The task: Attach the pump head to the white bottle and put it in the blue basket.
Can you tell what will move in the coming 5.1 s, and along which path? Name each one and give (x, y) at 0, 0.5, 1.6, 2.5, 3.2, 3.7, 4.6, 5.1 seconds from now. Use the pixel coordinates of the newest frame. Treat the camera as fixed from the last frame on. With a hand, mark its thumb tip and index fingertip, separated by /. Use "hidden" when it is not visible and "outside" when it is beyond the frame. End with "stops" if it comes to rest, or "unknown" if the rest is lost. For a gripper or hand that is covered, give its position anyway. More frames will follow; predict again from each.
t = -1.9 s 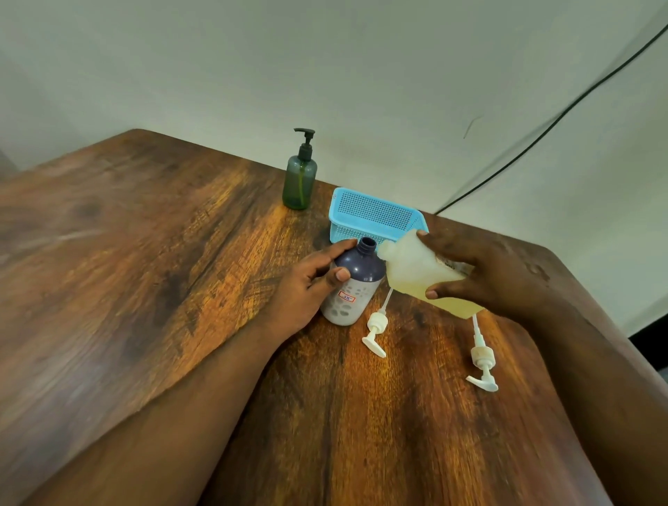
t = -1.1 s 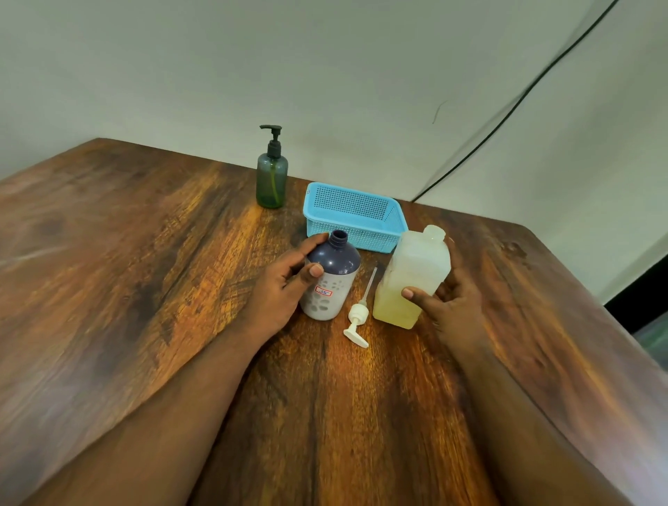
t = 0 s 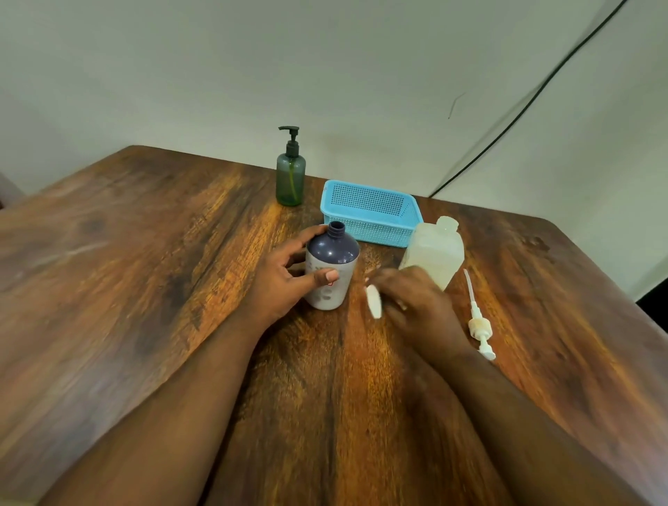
white bottle with navy top: (331, 267) (331, 267) (331, 269) (332, 270) (332, 269) (333, 268) (353, 208) (417, 163)
white pump head with short tube: (375, 298) (400, 189) (340, 224) (343, 224) (343, 222) (343, 222) (374, 157) (438, 121)
left hand: (335, 274)/(323, 224) (336, 275)/(325, 224) (335, 276)/(325, 226) (337, 275)/(324, 225) (338, 277)/(310, 210) (339, 281)/(320, 229) (376, 234)/(336, 168) (385, 229)/(379, 186)
right hand: (376, 294)/(364, 280) (419, 185)/(418, 169) (339, 217)/(335, 205) (358, 246)/(373, 213) (338, 229)/(340, 211) (334, 234)/(331, 214) (352, 170)/(360, 173) (424, 136)/(427, 130)

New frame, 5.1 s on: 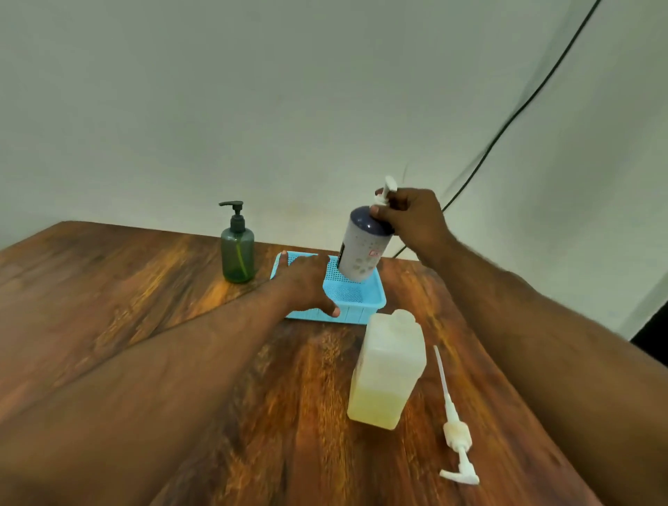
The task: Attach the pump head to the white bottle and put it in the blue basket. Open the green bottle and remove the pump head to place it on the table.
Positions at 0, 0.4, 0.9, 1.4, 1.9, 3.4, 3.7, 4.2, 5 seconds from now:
white bottle with navy top: (364, 244) (360, 277) (357, 278) (351, 278) stops
white pump head with short tube: (384, 196) (372, 240) (361, 242) stops
green bottle: (238, 255) (238, 255) (238, 255) (238, 255) (233, 256) (279, 385) stops
dark green pump head with yellow tube: (237, 220) (237, 220) (237, 220) (237, 220) (234, 219) (282, 337) (281, 339) stops
left hand: (341, 310)/(332, 260) (318, 326)/(319, 298) (328, 326)/(322, 276) (232, 309)/(213, 269) (215, 339)/(199, 302) (289, 414)/(272, 343) (283, 417)/(272, 343) (285, 422)/(273, 344) (279, 415)/(271, 342)
right hand: (370, 212)/(373, 205) (365, 252)/(363, 249) (353, 254)/(367, 224) (251, 228)/(262, 181) (212, 232)/(240, 201) (260, 362)/(284, 326) (275, 364)/(278, 329) (279, 359)/(297, 324) (274, 361)/(289, 318)

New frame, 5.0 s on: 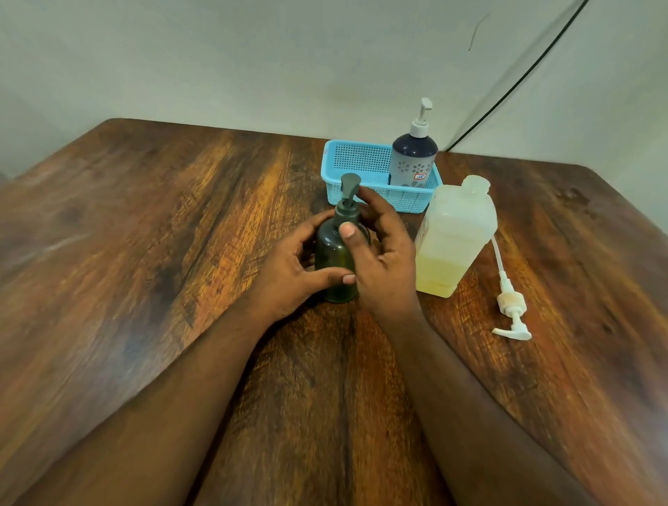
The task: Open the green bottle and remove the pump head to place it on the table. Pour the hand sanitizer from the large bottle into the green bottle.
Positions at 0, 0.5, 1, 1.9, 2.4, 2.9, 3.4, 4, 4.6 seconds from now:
large translucent sanitizer bottle: (455, 237) (455, 237) (455, 237) (455, 237) (455, 237) (455, 237) (451, 240) (426, 220) (414, 219)
dark green pump head with yellow tube: (348, 206) (348, 205) (380, 160) (398, 275) (383, 305) (378, 301) stops
right hand: (346, 226)/(359, 184) (342, 220)/(353, 183) (380, 173)/(409, 118) (400, 292)/(397, 260) (393, 319)/(369, 294) (426, 292)/(429, 266) (424, 265)/(459, 223) (426, 251)/(432, 199) (431, 235)/(424, 172)

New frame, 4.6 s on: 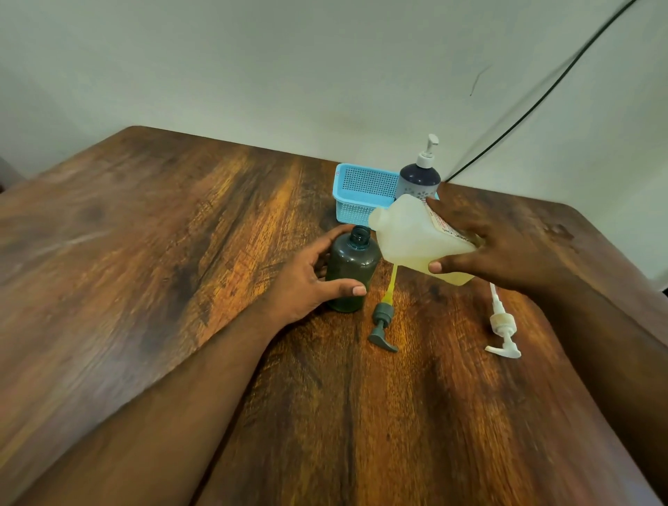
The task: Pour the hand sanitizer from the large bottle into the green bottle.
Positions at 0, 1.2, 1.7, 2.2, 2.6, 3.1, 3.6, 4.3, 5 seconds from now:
right hand: (435, 255)/(431, 199) (432, 252)/(426, 187) (443, 250)/(425, 180) stops

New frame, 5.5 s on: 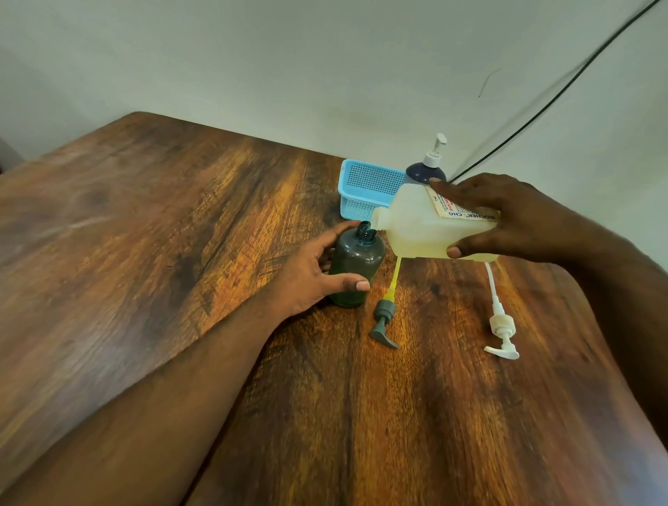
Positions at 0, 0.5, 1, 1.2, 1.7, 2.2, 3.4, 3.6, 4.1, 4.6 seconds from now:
left hand: (362, 287)/(357, 223) (364, 287)/(355, 221) (365, 286)/(356, 221) (367, 286)/(356, 220) (365, 287)/(357, 222) (365, 288)/(358, 222) (368, 290)/(359, 221) (371, 285)/(360, 221) (346, 231)/(363, 218) (343, 235)/(362, 220)

